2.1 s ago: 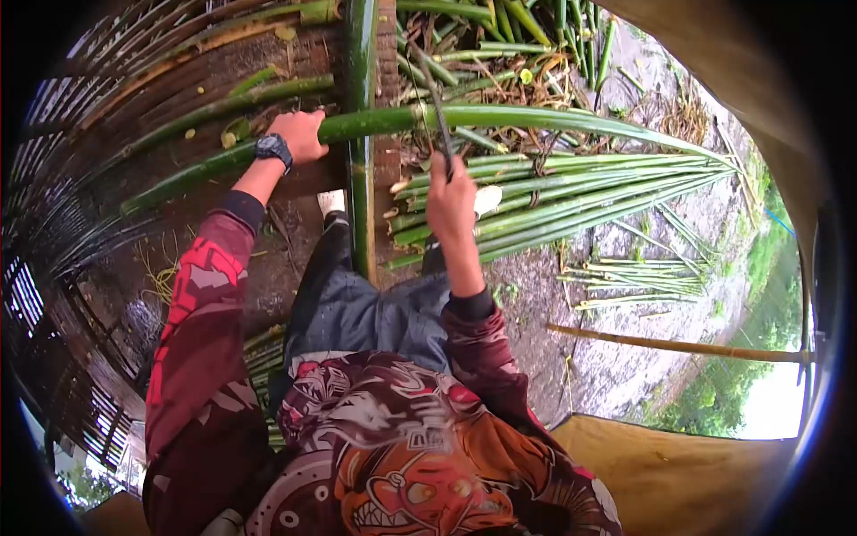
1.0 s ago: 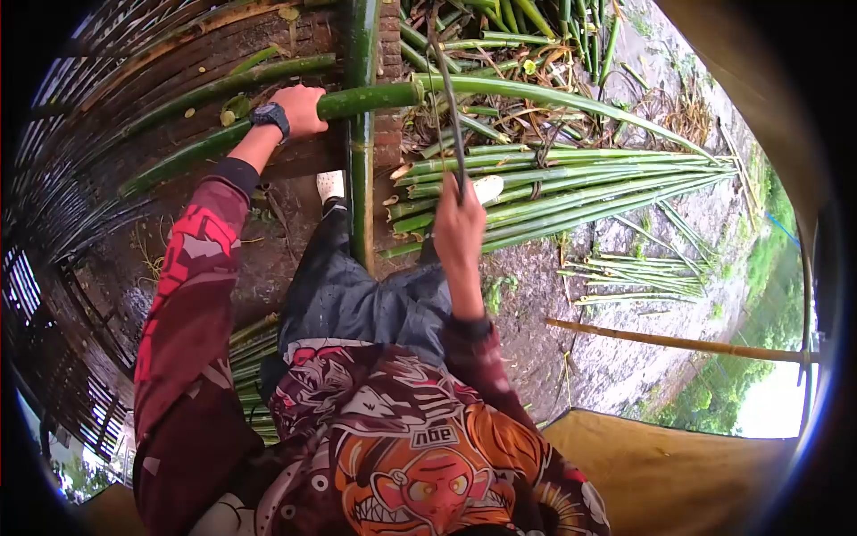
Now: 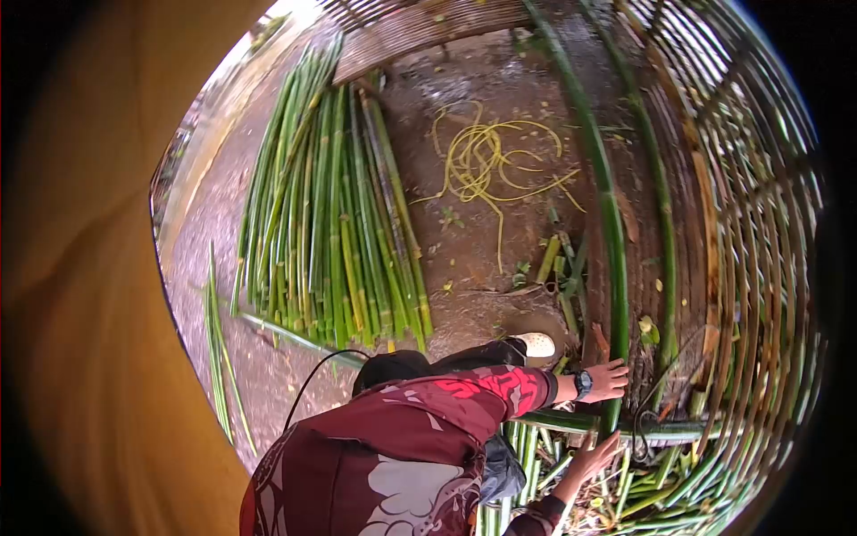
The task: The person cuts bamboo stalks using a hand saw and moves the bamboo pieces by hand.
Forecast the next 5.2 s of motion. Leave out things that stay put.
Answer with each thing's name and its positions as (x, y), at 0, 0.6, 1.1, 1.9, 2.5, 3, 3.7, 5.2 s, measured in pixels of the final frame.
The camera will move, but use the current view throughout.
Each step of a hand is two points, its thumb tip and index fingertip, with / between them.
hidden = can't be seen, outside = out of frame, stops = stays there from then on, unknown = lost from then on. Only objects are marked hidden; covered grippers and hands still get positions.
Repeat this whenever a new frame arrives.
long green bamboo stalk: (612, 228) (580, 223) (537, 285) (450, 290) (321, 196) hidden hidden hidden
long green bamboo stalk: outside outside outside outside outside outside hidden (569, 236)
left hand: (612, 394)/(620, 389) (594, 276)/(586, 274) (552, 377)/(550, 373) (530, 372)/(530, 377) (337, 208)/(320, 209) (535, 384)/(541, 376) (561, 432)/(589, 410) (579, 277)/(575, 269)
right hand: (600, 432)/(624, 429) (539, 469)/(564, 466) (538, 527)/(556, 528) (613, 488)/(631, 485) (421, 327)/(425, 307) (541, 465)/(541, 466) (578, 434)/(587, 432) (567, 480)/(585, 476)

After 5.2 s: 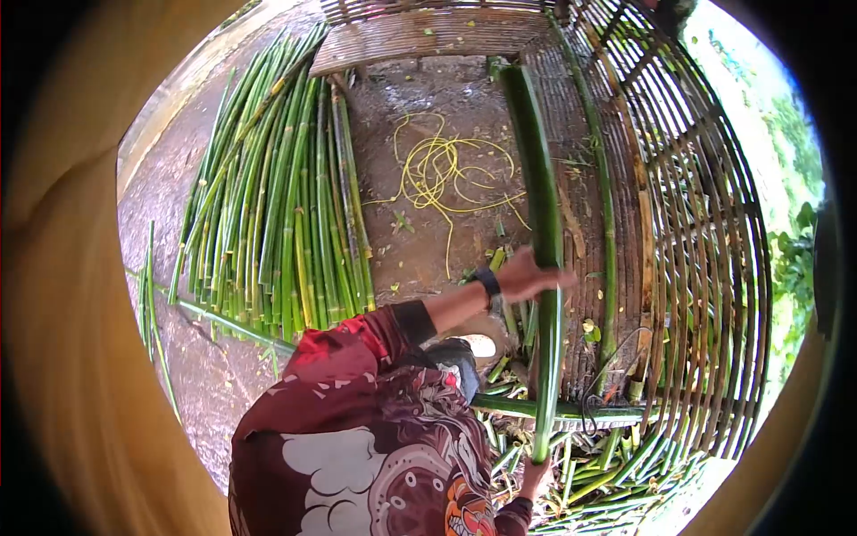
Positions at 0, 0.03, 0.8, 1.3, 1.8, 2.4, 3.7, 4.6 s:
hand saw: (613, 373) (613, 373) (613, 373) (613, 373) (613, 373) (639, 366) (617, 436) (597, 464)
long green bamboo stalk: (548, 248) (542, 236) (554, 254) (575, 209) (581, 284) (584, 276) (615, 310) (587, 340)
left hand: (573, 276)/(562, 272) (564, 253)/(552, 258) (574, 222)/(570, 227) (567, 191)/(563, 187) (569, 352)/(580, 355) (572, 348)/(584, 351) (608, 343)/(613, 346) (573, 374)/(578, 379)
right hand: (530, 458)/(546, 454) (528, 453)/(543, 448) outside/(515, 533) (538, 429)/(548, 430) (575, 362)/(582, 361) (602, 400)/(609, 404) (549, 451)/(540, 451) (531, 467)/(523, 466)

